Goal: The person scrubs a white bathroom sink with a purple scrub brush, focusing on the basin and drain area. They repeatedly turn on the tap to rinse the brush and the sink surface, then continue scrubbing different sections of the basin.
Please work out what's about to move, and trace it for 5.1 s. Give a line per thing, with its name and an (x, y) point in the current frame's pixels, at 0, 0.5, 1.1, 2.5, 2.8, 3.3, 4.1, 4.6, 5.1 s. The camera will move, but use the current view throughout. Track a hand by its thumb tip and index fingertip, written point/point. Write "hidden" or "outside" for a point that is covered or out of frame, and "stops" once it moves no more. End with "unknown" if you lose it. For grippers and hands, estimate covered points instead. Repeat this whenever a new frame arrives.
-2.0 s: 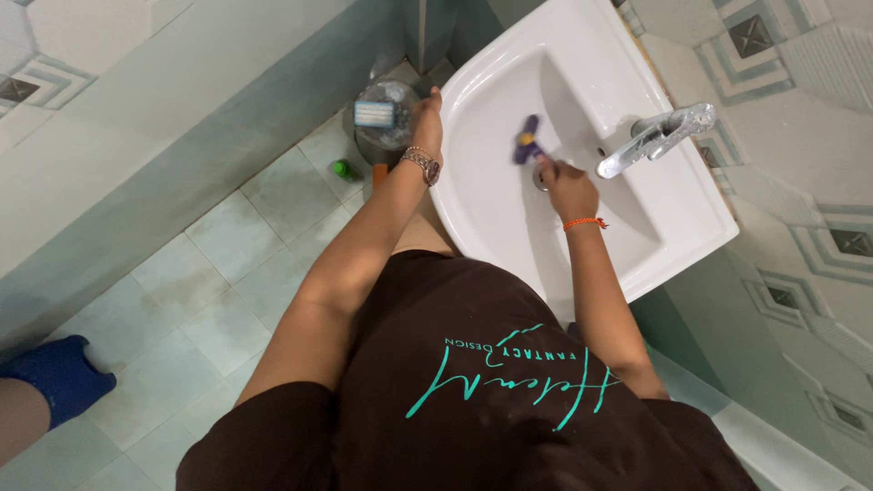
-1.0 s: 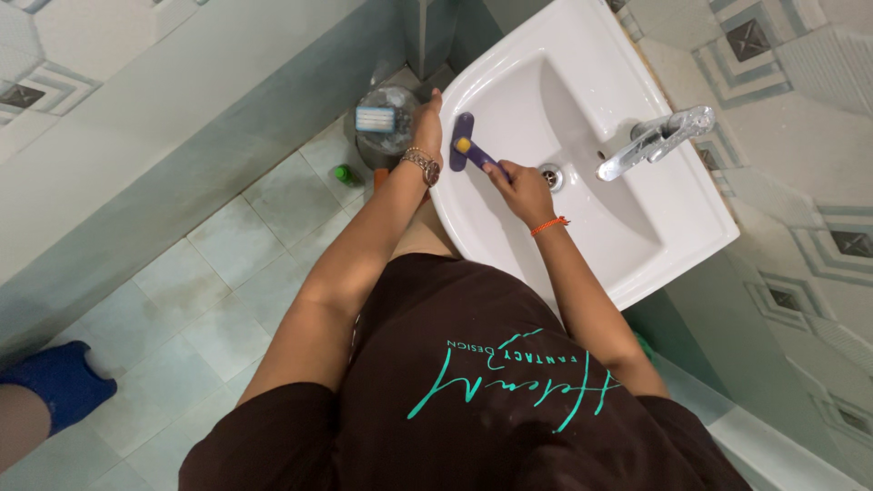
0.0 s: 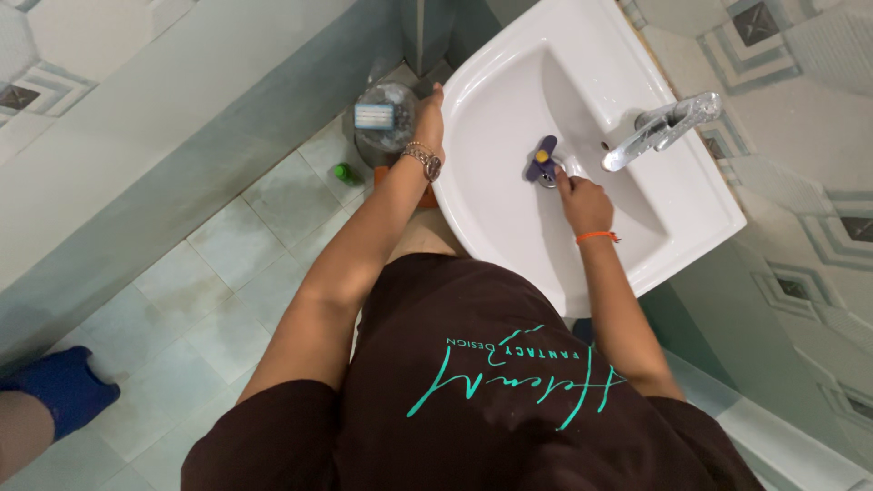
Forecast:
purple scrub brush: (550, 168) (553, 218) (541, 209) (564, 224) (568, 226) (611, 236) (542, 155) (483, 143) (490, 146)
left hand: (437, 84)/(451, 95) (441, 87)/(453, 96) (448, 84)/(449, 91) (452, 88)/(448, 89) (454, 90)/(443, 89) (455, 96)/(444, 94) (454, 90)/(437, 90) (445, 79)/(449, 92) (444, 74)/(449, 89)
right hand: (553, 170)/(560, 196) (559, 212)/(582, 238) (547, 204)/(566, 226) (568, 217)/(592, 246) (563, 221)/(588, 249) (602, 233)/(634, 260) (542, 157)/(552, 184) (493, 151)/(504, 179) (502, 152)/(512, 164)

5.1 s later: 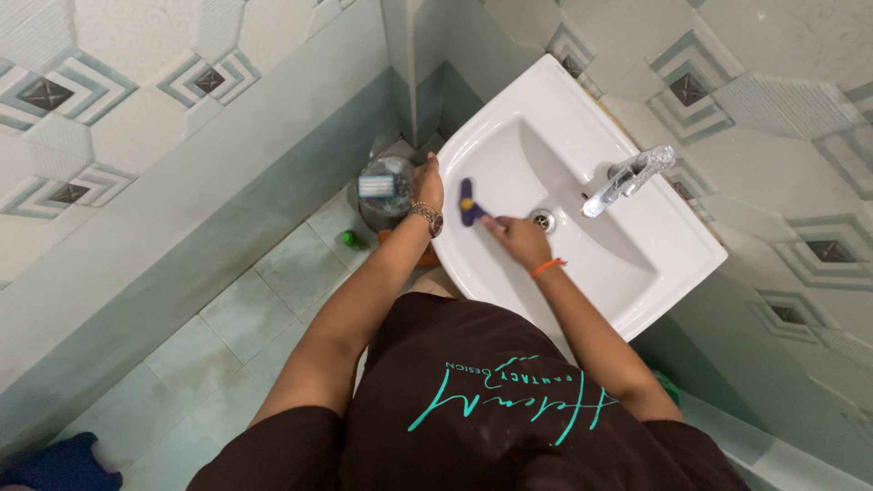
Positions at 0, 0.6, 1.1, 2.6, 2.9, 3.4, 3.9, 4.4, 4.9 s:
purple scrub brush: (477, 213) (491, 197) (509, 155) (475, 216) (572, 258) (494, 248) (508, 185) (572, 250) (493, 235)
left hand: (431, 154)/(436, 165) (430, 155)/(438, 169) (420, 153)/(431, 168) (418, 148)/(430, 162) (412, 149)/(428, 160) (411, 156)/(418, 160) (416, 157)/(416, 163) stops
right hand: (488, 218)/(500, 227) (494, 206)/(506, 220) (506, 167)/(515, 190) (483, 225)/(483, 214) (561, 261)/(569, 252) (502, 251)/(506, 243) (505, 196)/(514, 188) (560, 253)/(570, 250) (498, 241)/(503, 233)

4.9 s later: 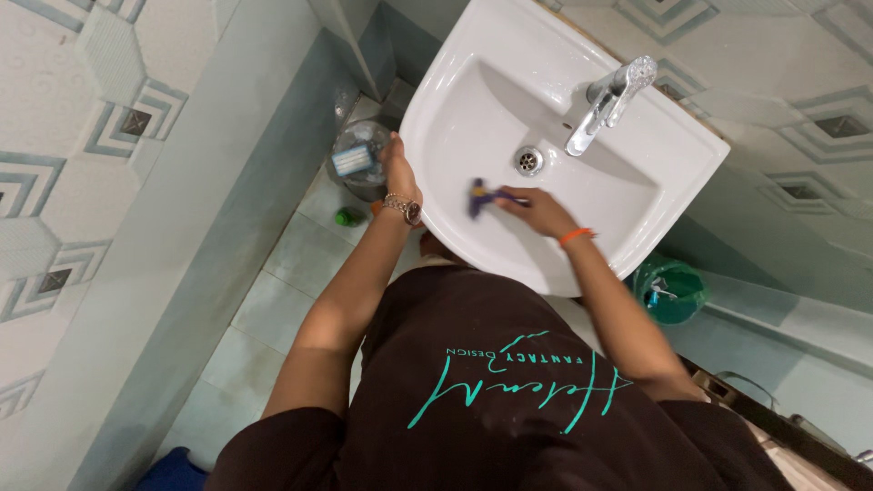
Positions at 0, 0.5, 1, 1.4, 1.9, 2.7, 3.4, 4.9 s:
purple scrub brush: (492, 196) (465, 193) (584, 208) (477, 204) (482, 195) (466, 190) (486, 191) (471, 143)
right hand: (499, 203)/(503, 190) (482, 202)/(483, 194) (571, 218)/(582, 208) (489, 209)/(490, 205) (495, 196)/(494, 193) (484, 196)/(482, 195) (489, 194)/(491, 189) (479, 159)/(482, 143)

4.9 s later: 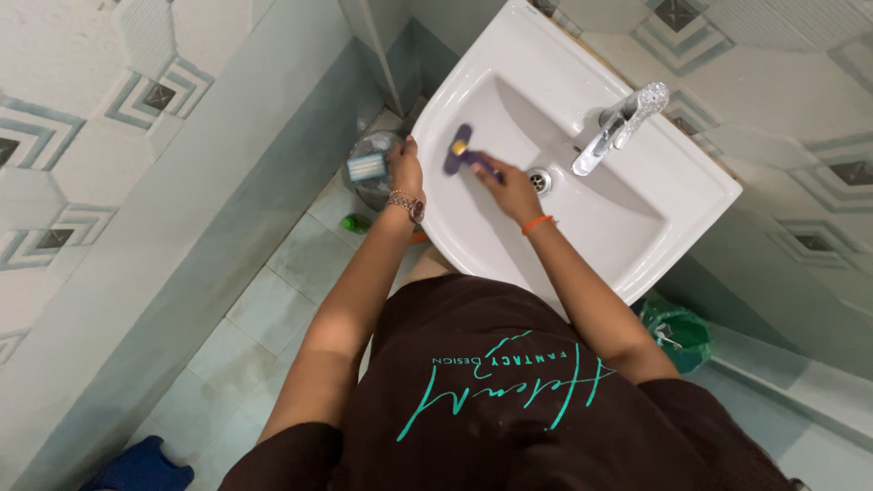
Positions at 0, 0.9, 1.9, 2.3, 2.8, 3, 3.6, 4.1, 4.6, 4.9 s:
purple scrub brush: (471, 157) (502, 187) (486, 83) (450, 135) (457, 87) (510, 65) (494, 42) (517, 40) (523, 82) (514, 37)
left hand: (410, 138)/(415, 142) (411, 133)/(418, 139) (385, 139)/(418, 140) (383, 141)/(420, 141) (383, 135)/(411, 139) (381, 131)/(405, 137) (389, 129)/(393, 138) (393, 128)/(394, 140) stops
right hand: (476, 172)/(481, 158) (503, 195)/(508, 182) (487, 103)/(497, 88) (458, 143)/(465, 120) (462, 98)/(473, 77) (502, 86)/(516, 68) (490, 59)/(506, 42) (506, 56)/(525, 38) (509, 94)/(530, 74) (503, 53)/(527, 33)

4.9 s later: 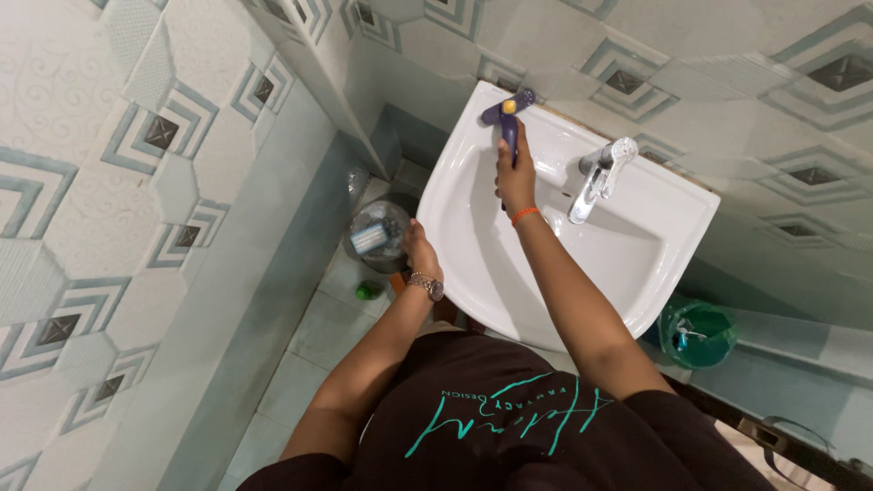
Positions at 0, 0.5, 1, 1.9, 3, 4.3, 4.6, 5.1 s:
purple scrub brush: (510, 128) (523, 146) (546, 186) (517, 138) (496, 307) (495, 277) (656, 256) (645, 202)
left hand: (413, 221)/(415, 223) (415, 222)/(417, 224) (415, 222)/(417, 224) (409, 224)/(414, 227) (395, 247)/(396, 248) (425, 270)/(443, 268) (436, 245)/(439, 243) (583, 202)/(596, 221)
right hand: (503, 145)/(520, 122) (512, 163)/(533, 139) (532, 194)/(553, 178) (508, 150)/(522, 136) (512, 312)/(506, 301) (508, 282)/(506, 273) (657, 272)/(668, 263) (653, 218)/(663, 208)

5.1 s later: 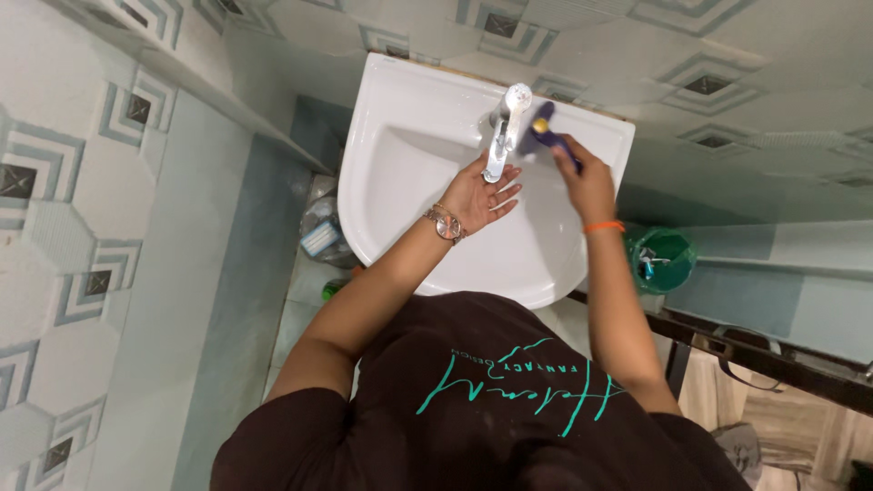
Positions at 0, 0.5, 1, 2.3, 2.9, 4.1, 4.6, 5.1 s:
purple scrub brush: (550, 138) (565, 137) (633, 149) (531, 248) (532, 243) (505, 216) (501, 212) (482, 213)
chrome tap lever handle: (514, 110) (514, 110) (514, 110) (519, 123) (525, 129) stops
left hand: (486, 153)/(507, 169) (487, 156)/(511, 173) (488, 153)/(510, 172) (521, 146)/(520, 158) (517, 155)/(517, 167) (470, 186)/(492, 184) (411, 201)/(420, 194) (483, 227)/(485, 221)
right hand: (559, 153)/(570, 139) (566, 147)/(578, 134) (639, 159)/(648, 158) (541, 263)/(541, 250) (544, 273)/(538, 250) (519, 251)/(509, 225) (516, 250)/(506, 222) (501, 250)/(491, 223)

